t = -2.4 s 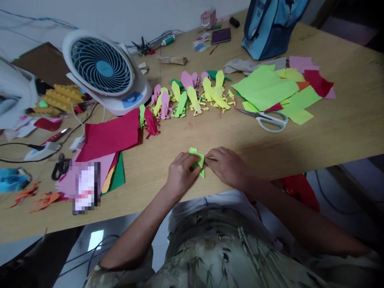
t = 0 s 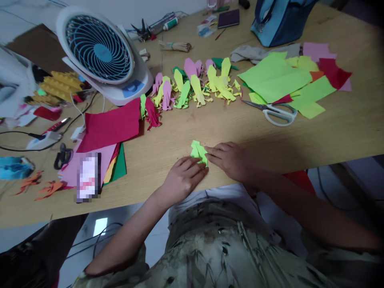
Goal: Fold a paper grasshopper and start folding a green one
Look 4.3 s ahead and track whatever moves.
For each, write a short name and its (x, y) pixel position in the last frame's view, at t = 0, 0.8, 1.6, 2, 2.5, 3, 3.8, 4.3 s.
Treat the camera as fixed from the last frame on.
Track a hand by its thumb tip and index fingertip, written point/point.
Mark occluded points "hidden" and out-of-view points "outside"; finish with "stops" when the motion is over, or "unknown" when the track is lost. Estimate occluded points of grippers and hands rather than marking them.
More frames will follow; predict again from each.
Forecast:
folded lime green paper: (200, 153) (199, 152) (203, 157) (203, 159) (201, 157) (200, 156) (188, 122) (189, 122)
left hand: (204, 177)/(209, 171) (198, 178)/(208, 170) (199, 159)/(205, 151) (200, 157)/(204, 153) (192, 155)/(205, 147) (195, 160)/(196, 158) (183, 130)/(185, 130) (186, 131)/(187, 119)
right hand: (215, 161)/(206, 157) (213, 171)/(204, 165) (217, 170)/(205, 164) (216, 174)/(206, 165) (214, 175)/(207, 168) (209, 171)/(207, 169) (193, 124)/(196, 124) (192, 125)/(195, 124)

